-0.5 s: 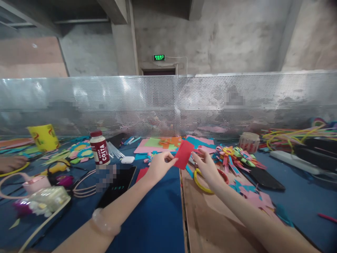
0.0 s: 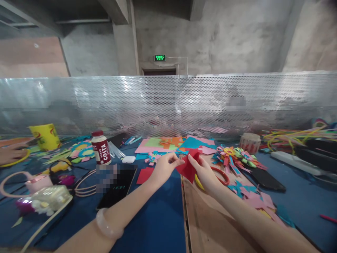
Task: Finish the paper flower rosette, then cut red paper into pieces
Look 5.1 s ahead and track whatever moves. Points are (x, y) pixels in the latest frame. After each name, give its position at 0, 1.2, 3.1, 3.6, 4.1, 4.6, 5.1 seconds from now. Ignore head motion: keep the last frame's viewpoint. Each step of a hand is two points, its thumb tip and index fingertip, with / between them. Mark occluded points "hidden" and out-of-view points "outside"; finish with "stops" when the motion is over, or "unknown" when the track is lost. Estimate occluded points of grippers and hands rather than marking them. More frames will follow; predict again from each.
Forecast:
creased red paper sheet: (189, 164) (180, 153) (221, 182) (226, 200) (192, 140) (163, 118) (172, 123)
scissors with yellow and red handles: (207, 178) (204, 176) hidden (217, 147) (207, 155) (197, 162) (191, 164)
left hand: (184, 159)/(179, 166) (172, 153)/(171, 155) (199, 170)/(201, 164) (204, 183)/(208, 171) (177, 143)/(181, 137) (154, 123)/(152, 126) (160, 129)/(158, 132)
right hand: (190, 156)/(186, 156) (199, 172)/(205, 174) unknown

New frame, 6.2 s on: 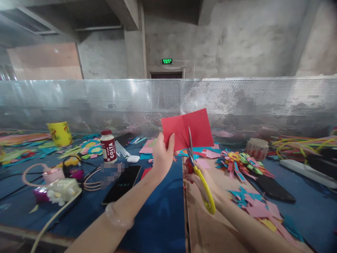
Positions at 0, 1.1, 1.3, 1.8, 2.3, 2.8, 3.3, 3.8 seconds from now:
creased red paper sheet: (187, 131) (189, 131) (190, 132) (190, 133) (189, 133) (188, 133) (191, 134) (194, 141)
left hand: (176, 135)/(173, 139) (175, 136)/(174, 137) (176, 137)/(175, 138) (175, 137)/(175, 138) (177, 136)/(175, 139) (176, 136)/(175, 139) (177, 138)/(175, 139) (181, 142)/(179, 145)
right hand: (189, 176)/(187, 170) (189, 176)/(186, 173) (188, 175)/(187, 174) (188, 174)/(187, 177) (188, 172)/(188, 180) (187, 172)/(189, 180) (181, 172)/(181, 172) (182, 174)/(183, 168)

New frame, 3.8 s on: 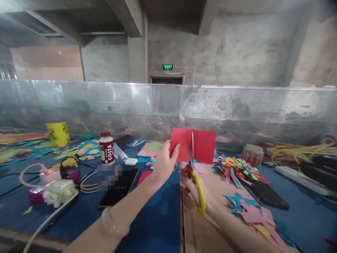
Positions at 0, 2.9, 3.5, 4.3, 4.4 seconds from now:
creased red paper sheet: (192, 145) (197, 149) (161, 144) (174, 169) (177, 175)
scissors with yellow and red handles: (193, 173) (196, 176) (199, 176) (198, 186) (198, 191)
left hand: (179, 146)/(177, 149) (185, 150)/(183, 151) (159, 144)/(160, 146) (173, 158)/(178, 165) (178, 167)/(183, 171)
right hand: (180, 177)/(181, 172) (188, 173)/(188, 183) (191, 169)/(194, 182) (197, 160)/(195, 171) (194, 161)/(188, 168)

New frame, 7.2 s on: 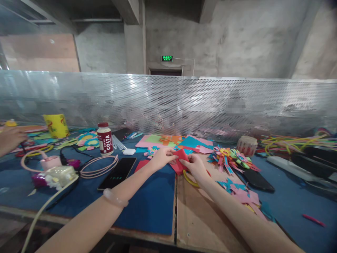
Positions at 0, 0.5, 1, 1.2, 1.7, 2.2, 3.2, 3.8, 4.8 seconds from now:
creased red paper sheet: (181, 157) (180, 161) (181, 166) (181, 167) (183, 170) (176, 195) (173, 189) (176, 195) (177, 193)
left hand: (180, 158)/(179, 156) (179, 159)/(179, 159) (179, 161)/(180, 162) (180, 162)/(180, 163) (183, 170)/(178, 170) (175, 192)/(172, 193) (173, 192)/(167, 192) (174, 194)/(172, 192) (172, 192)/(171, 188)
right hand: (179, 159)/(180, 160) (178, 162)/(177, 160) (180, 165)/(176, 164) (182, 167)/(178, 167) (184, 171)/(181, 168) unknown

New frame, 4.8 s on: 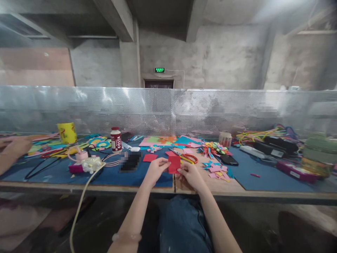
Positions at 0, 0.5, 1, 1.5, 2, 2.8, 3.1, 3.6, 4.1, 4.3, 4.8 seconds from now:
left hand: (171, 163)/(171, 163) (171, 163)/(170, 169) (175, 165)/(170, 168) (169, 157)/(171, 164) (153, 157)/(151, 161) (154, 159)/(154, 161) (151, 159)/(152, 162) (148, 156)/(150, 157) (152, 160)/(152, 157) (161, 156)/(161, 157) (180, 160)/(175, 163)
right hand: (176, 169)/(179, 171) (178, 168)/(180, 165) (171, 172)/(174, 157) (178, 169)/(180, 156) (180, 165)/(181, 158) (182, 164)/(180, 160) (182, 164)/(180, 160) (182, 164)/(181, 160) (182, 165)/(181, 160) (182, 165)/(182, 157) (177, 166)/(179, 157)

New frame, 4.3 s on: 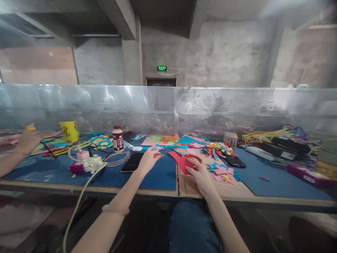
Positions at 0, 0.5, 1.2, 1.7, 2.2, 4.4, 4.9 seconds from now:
creased red paper sheet: (185, 164) (183, 162) (186, 160) (185, 157) (174, 153) (169, 164) (169, 164)
scissors with yellow and red handles: (192, 159) (192, 159) (192, 159) (189, 161) (188, 162) hidden (184, 155)
left hand: (164, 156)/(164, 157) (184, 161)/(178, 164) (189, 157)/(183, 162) (182, 157)/(180, 157) (170, 154)/(169, 153) outside outside
right hand: (186, 166)/(186, 158) (180, 168)/(183, 157) (185, 164)/(184, 159) (193, 158)/(189, 158) (186, 158)/(191, 158) unknown

